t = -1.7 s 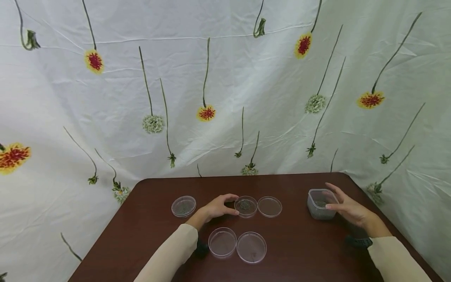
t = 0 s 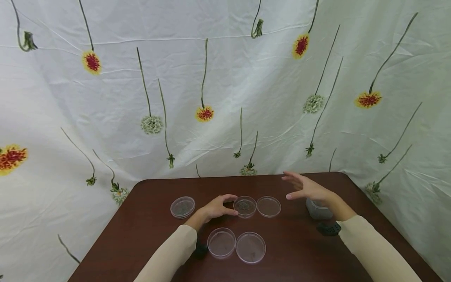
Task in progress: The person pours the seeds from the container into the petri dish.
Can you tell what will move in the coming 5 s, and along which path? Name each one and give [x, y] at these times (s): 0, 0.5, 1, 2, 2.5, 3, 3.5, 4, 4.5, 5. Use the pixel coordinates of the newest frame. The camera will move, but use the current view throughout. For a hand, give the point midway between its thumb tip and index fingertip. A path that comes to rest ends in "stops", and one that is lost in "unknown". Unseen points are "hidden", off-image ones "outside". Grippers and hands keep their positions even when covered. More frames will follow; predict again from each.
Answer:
clear round petri dish lid: [268, 206] [268, 206] [269, 206] [266, 200] [258, 197] [250, 199] [245, 204] stops
right hand: [276, 182] [266, 192] [263, 204] [254, 198] [244, 194] [238, 196] [236, 201] stops

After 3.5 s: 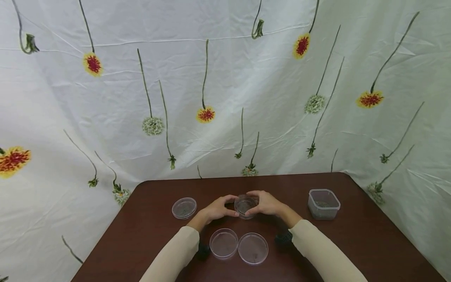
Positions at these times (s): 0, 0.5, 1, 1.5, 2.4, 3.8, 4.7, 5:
right hand: [237, 201] [238, 203] [237, 203] [237, 203] [248, 196] [320, 195] [318, 201] [317, 202]

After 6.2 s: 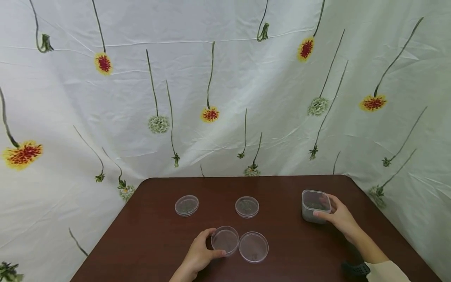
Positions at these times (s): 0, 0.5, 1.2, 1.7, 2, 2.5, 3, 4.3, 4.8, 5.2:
clear square plastic seed container: [316, 206] [301, 202] [284, 204] [272, 206] [262, 208] [247, 212] [239, 214] [232, 218] stops
right hand: [311, 202] [295, 197] [277, 200] [265, 202] [254, 206] [239, 212] [232, 214] [223, 217] stops

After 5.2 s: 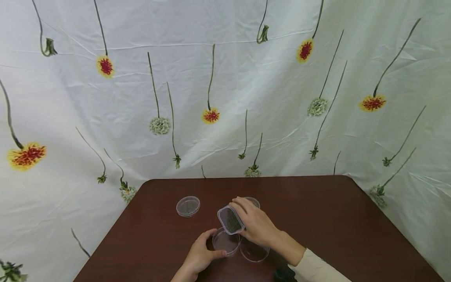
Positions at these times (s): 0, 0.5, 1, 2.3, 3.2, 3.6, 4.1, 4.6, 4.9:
clear square plastic seed container: [233, 219] [232, 219] [231, 220] [231, 220] [232, 217] [233, 213] [232, 217] [236, 213] [239, 210]
right hand: [224, 218] [224, 219] [223, 220] [223, 220] [224, 216] [225, 211] [226, 209] [229, 208] [233, 205]

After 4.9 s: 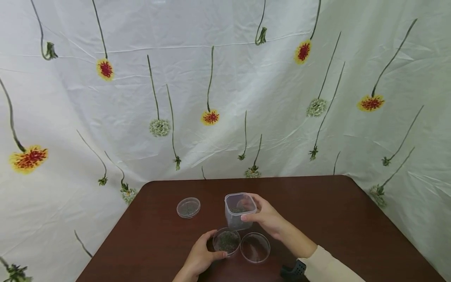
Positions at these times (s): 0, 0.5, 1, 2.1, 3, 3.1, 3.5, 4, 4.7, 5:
clear square plastic seed container: [240, 211] [258, 206] [288, 201] [312, 215] stops
right hand: [233, 206] [251, 201] [280, 197] [305, 209] [308, 208] [309, 206] [308, 197] [280, 203] [260, 219] [253, 225]

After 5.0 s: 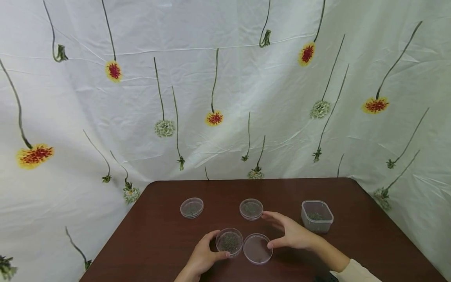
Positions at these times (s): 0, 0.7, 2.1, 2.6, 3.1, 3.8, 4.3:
clear round petri dish lid: [258, 248] [258, 248] [242, 229] [231, 234] [228, 239] stops
right hand: [256, 226] [252, 244] [228, 228] [221, 230] [219, 234] [223, 237] [223, 237]

